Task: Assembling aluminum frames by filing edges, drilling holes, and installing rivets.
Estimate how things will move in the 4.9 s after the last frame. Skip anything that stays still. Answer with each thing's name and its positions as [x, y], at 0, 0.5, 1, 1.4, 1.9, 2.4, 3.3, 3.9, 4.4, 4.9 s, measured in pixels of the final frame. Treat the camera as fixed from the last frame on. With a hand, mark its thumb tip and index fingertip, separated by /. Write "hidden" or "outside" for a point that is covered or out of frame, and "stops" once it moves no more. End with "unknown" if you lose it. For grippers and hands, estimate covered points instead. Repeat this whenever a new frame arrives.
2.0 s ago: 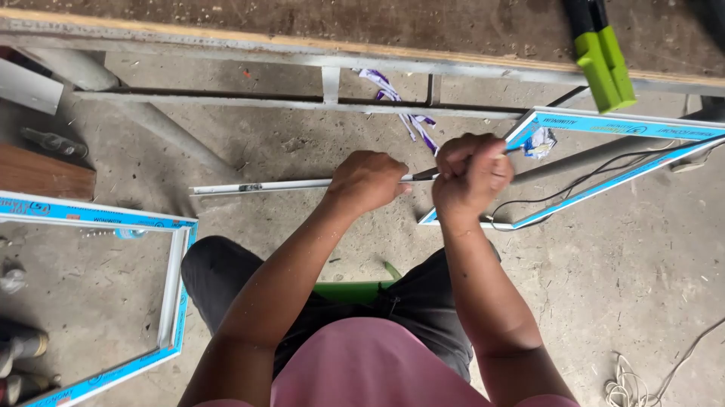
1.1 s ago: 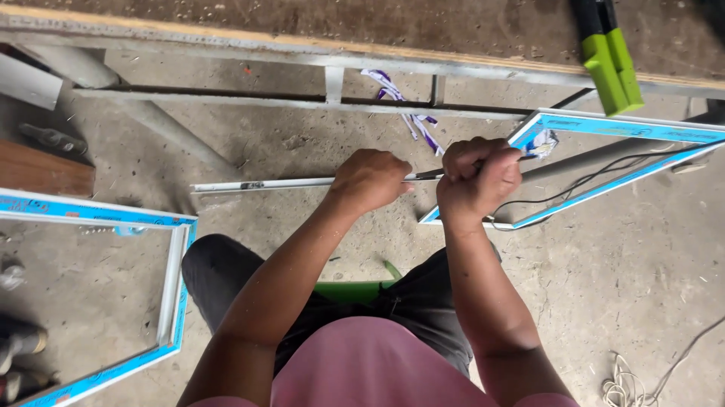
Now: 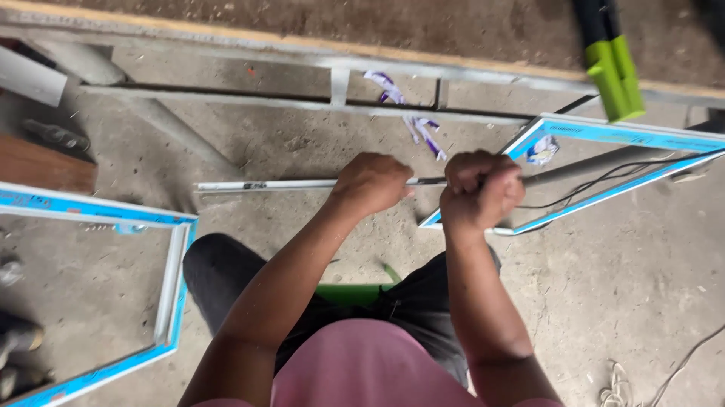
white aluminum frame with blue film and slotted edge: [328, 183] [326, 181] [329, 183] [327, 181] [328, 184] [330, 183] [324, 187] [207, 186] [157, 225] [40, 314]
dark metal hand file: [476, 180] [485, 183] [477, 179] [490, 179] [503, 182] [476, 175] [483, 173] [571, 295] [467, 221] [442, 247]
left hand: [405, 192]/[399, 189] [401, 191]/[397, 186] [403, 193]/[402, 186] [406, 193]/[400, 185] [405, 194]/[400, 186] [406, 195]/[401, 186] [402, 198]/[395, 189] [332, 137]/[305, 139] unknown
right hand: [518, 173]/[468, 181] [536, 179]/[478, 190] [522, 171]/[471, 181] [542, 179]/[483, 181] [555, 167]/[493, 176] [520, 163]/[470, 174] [543, 159]/[487, 164] [606, 274]/[579, 261] [487, 209]/[466, 210] [458, 233]/[441, 236]

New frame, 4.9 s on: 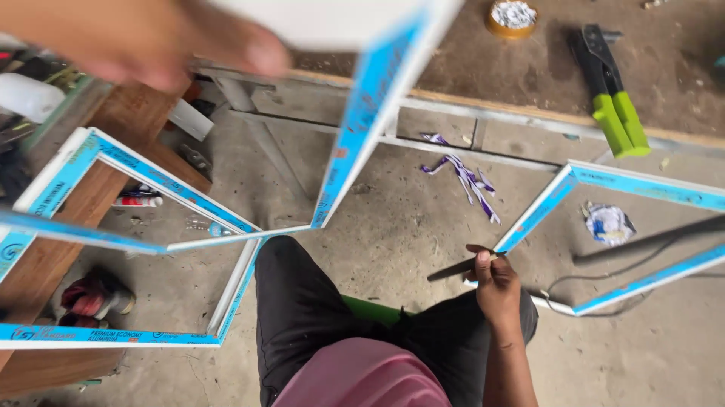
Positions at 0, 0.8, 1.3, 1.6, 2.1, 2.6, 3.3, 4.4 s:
white aluminum frame with blue film and slotted edge: [210, 147] [369, 204] [369, 200] [367, 194] [372, 201] [364, 225] [361, 244] [365, 244]
dark metal hand file: [467, 266] [592, 254] [498, 179] [475, 179] [486, 192] [476, 230] [455, 264] [457, 267]
left hand: [319, 90]/[238, 58] [437, 213]/[421, 205] [433, 210]/[428, 202] [432, 203]/[428, 197] [432, 211]/[428, 206] [425, 242]/[421, 241] [424, 260]/[417, 259] [422, 264]/[416, 260]
right hand: [482, 252]/[467, 257] [594, 259]/[600, 254] [531, 172]/[495, 175] [506, 159]/[475, 169] [519, 191]/[478, 199] [500, 231]/[464, 236] [483, 278]/[449, 275] [471, 265]/[441, 273]

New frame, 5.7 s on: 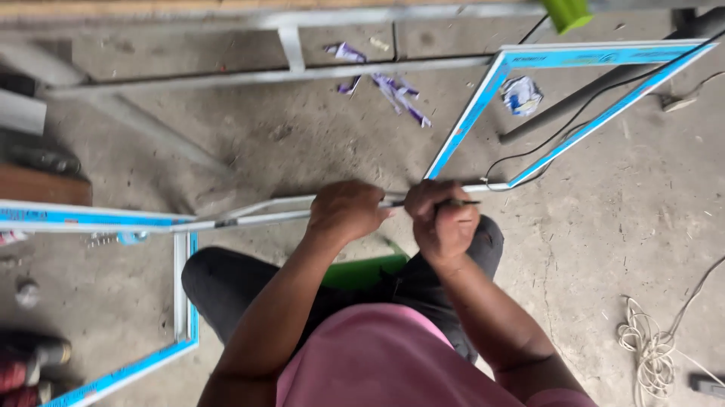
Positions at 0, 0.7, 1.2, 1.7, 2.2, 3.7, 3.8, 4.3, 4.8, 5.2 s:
dark metal hand file: [433, 203] [444, 202] [474, 200] [483, 198] [436, 196] [430, 192] [443, 202] [437, 198] [444, 185] [535, 198]
right hand: [462, 206]/[428, 218] [476, 207]/[434, 214] [527, 217]/[487, 198] [511, 205]/[497, 195] [476, 206]/[433, 209] [458, 203]/[424, 205] [469, 210]/[429, 210] [462, 202]/[424, 204] [483, 184]/[435, 193] [568, 223]/[501, 205]

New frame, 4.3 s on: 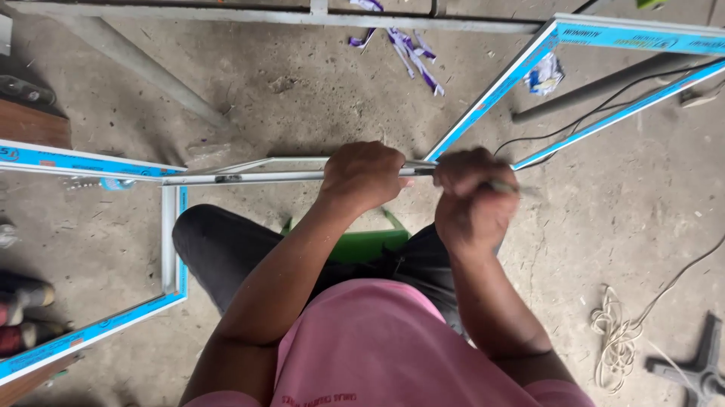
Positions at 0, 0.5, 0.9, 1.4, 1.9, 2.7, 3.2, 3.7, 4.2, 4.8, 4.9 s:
dark metal hand file: [478, 181] [487, 167] [601, 197] [517, 187] [493, 177] [518, 180] [522, 181] [502, 165] [542, 193] [486, 159] [490, 156]
right hand: [509, 190]/[460, 186] [535, 172]/[474, 175] [636, 230]/[558, 200] [565, 205]/[502, 196] [560, 196]/[493, 186] [582, 200]/[509, 186] [565, 192]/[506, 182] [594, 201]/[534, 190] [622, 224]/[534, 201] [538, 169]/[475, 161] [541, 170]/[480, 160]

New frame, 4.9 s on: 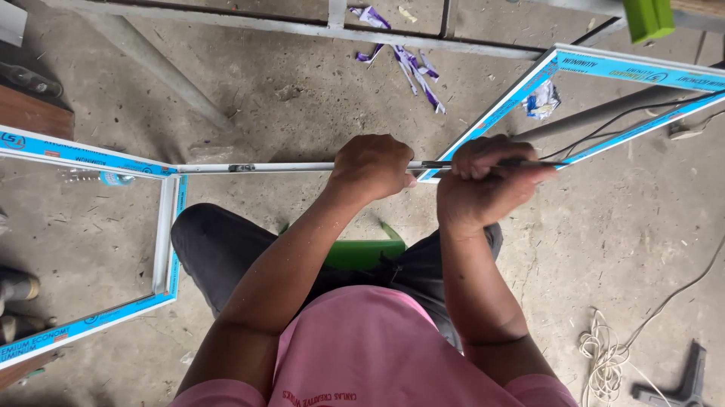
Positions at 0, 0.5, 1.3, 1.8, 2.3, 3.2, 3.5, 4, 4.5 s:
dark metal hand file: [496, 165] [505, 165] [536, 155] [535, 156] [535, 159] [504, 162] [537, 166] [538, 193] [530, 176]
left hand: [406, 178]/[396, 169] [405, 176]/[395, 167] [409, 178]/[394, 166] [409, 183]/[392, 169] [409, 185]/[392, 170] stops
right hand: [545, 180]/[487, 168] [562, 178]/[496, 165] [590, 159]/[523, 160] [585, 157]/[523, 155] [591, 165]/[529, 160] [571, 173]/[507, 169] [596, 171]/[590, 178] [613, 227]/[530, 202] [585, 207]/[518, 190]

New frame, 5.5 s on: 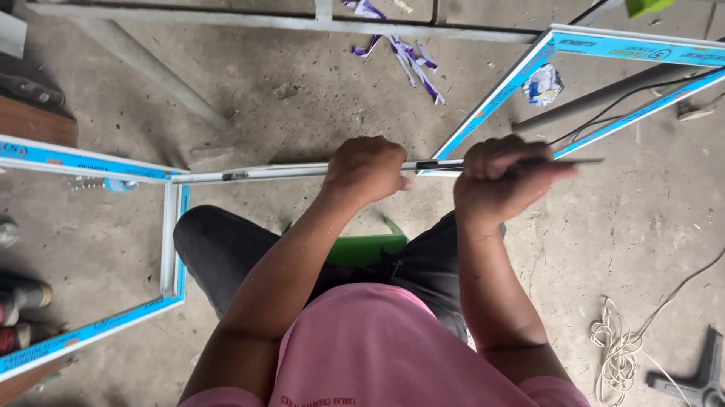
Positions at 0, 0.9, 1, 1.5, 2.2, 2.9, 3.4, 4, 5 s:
white aluminum frame with blue film and slotted edge: [326, 170] [325, 198] [324, 197] [328, 186] [327, 189] [318, 187] [323, 173] [325, 154] [318, 155]
dark metal hand file: [510, 163] [521, 252] [515, 247] [514, 227] [569, 243] [538, 218] [619, 13] outside hidden
left hand: [406, 186]/[389, 177] [405, 228]/[391, 219] [402, 223]/[392, 213] [397, 210]/[391, 207] [402, 215]/[390, 205] [401, 210]/[390, 205] [417, 185]/[384, 179] [412, 166]/[384, 161] [406, 168]/[391, 152]
right hand: [576, 183]/[507, 174] [570, 289]/[512, 270] [564, 281]/[503, 267] [551, 245]/[497, 255] [628, 258]/[565, 267] [613, 225]/[557, 245] [679, 28]/[696, 4] outside outside

